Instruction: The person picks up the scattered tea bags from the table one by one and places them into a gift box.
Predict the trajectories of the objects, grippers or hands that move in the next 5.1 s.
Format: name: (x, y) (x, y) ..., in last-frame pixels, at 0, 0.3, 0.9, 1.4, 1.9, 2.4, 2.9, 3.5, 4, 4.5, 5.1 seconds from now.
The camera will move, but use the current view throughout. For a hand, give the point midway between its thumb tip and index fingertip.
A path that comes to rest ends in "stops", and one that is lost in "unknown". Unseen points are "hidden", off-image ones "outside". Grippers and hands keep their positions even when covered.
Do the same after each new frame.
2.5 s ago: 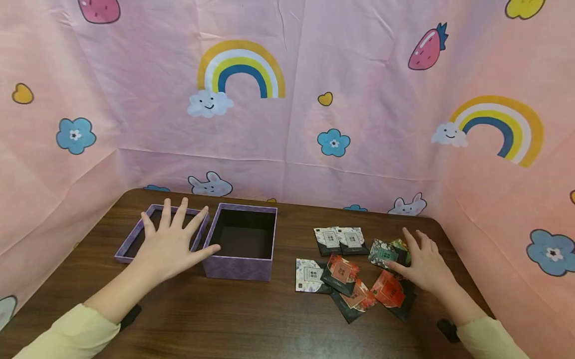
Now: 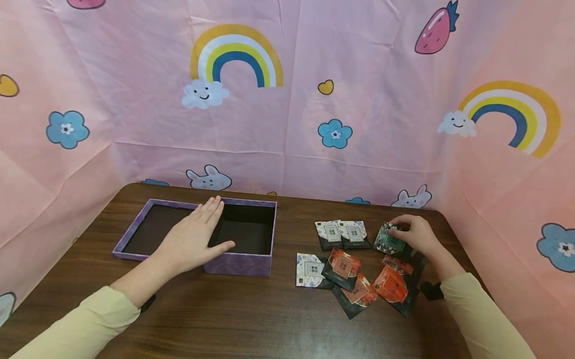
dark green floral tea bag: (391, 240) (387, 232) (359, 214) (320, 201) (281, 196) (254, 212) (244, 225) (242, 233) (242, 236) (244, 236) (249, 236)
right hand: (379, 229) (378, 221) (357, 206) (323, 194) (287, 188) (258, 205) (247, 217) (244, 222) (245, 226) (246, 219) (266, 212)

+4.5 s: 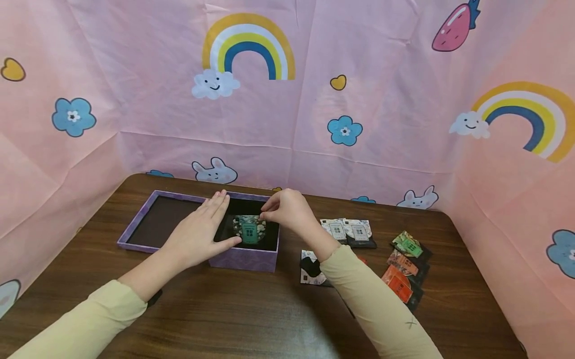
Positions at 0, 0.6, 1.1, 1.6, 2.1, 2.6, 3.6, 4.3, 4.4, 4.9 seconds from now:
white floral tea bag: (313, 270) (313, 270) (313, 270) (313, 270) (313, 270) (316, 268) (308, 250) (315, 229) (317, 226) (312, 206)
right hand: (251, 215) (272, 208) (291, 227) (298, 248) (298, 258) (297, 262) (292, 240) (303, 215) (305, 210) (305, 189)

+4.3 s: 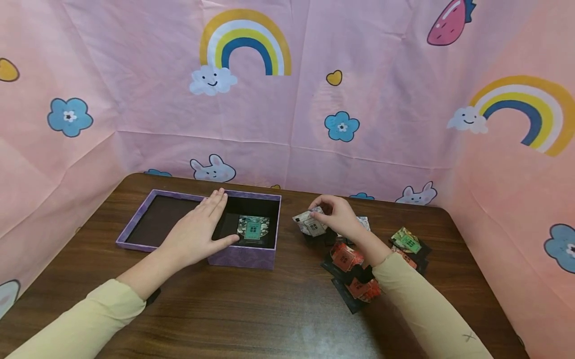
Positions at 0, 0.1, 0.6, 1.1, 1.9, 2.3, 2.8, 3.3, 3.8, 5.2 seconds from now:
white floral tea bag: (312, 225) (314, 222) (309, 202) (279, 194) (253, 214) (247, 223) (249, 227) (249, 229) (250, 235) (250, 235)
right hand: (301, 212) (303, 207) (303, 186) (280, 180) (250, 198) (244, 210) (245, 215) (245, 215) (254, 204) (339, 200)

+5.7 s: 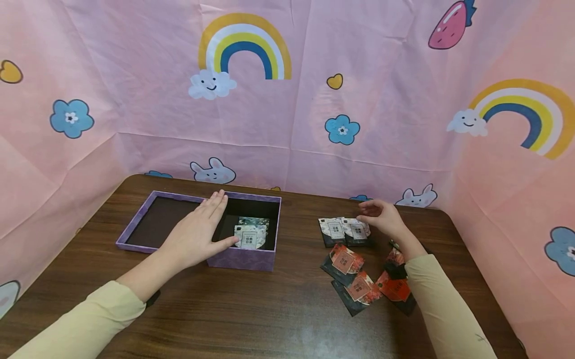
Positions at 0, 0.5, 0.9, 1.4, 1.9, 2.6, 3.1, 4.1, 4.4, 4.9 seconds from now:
white floral tea bag: (358, 231) (358, 231) (357, 232) (357, 232) (356, 228) (355, 215) (343, 200) (281, 198) (264, 205) (250, 220)
right hand: (349, 212) (352, 217) (349, 221) (347, 226) (349, 222) (352, 204) (342, 186) (279, 181) (262, 187) (247, 205)

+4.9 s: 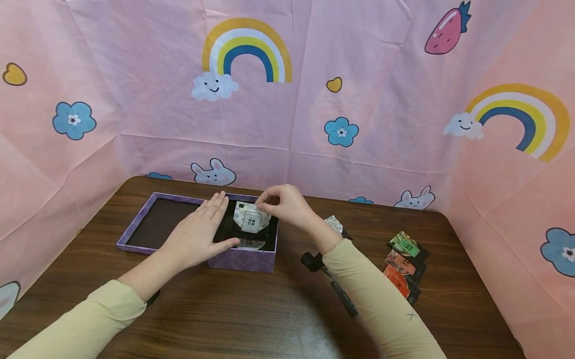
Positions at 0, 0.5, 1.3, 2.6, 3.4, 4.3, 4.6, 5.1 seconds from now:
white floral tea bag: (251, 220) (249, 229) (250, 233) (252, 237) stops
right hand: (248, 206) (245, 216) (245, 217) (303, 202) (323, 211) (324, 221) (322, 222) (320, 225)

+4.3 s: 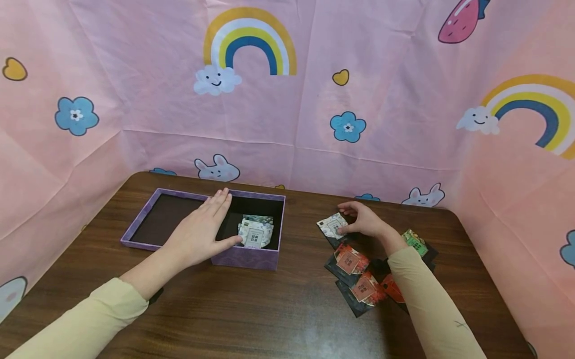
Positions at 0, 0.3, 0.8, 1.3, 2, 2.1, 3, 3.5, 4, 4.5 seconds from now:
white floral tea bag: (334, 228) (335, 228) (334, 229) (336, 227) (336, 215) (335, 211) (310, 192) (287, 188) (261, 201) (254, 217)
right hand: (329, 218) (327, 219) (325, 223) (328, 222) (333, 203) (333, 200) (312, 181) (289, 176) (262, 187) (253, 204)

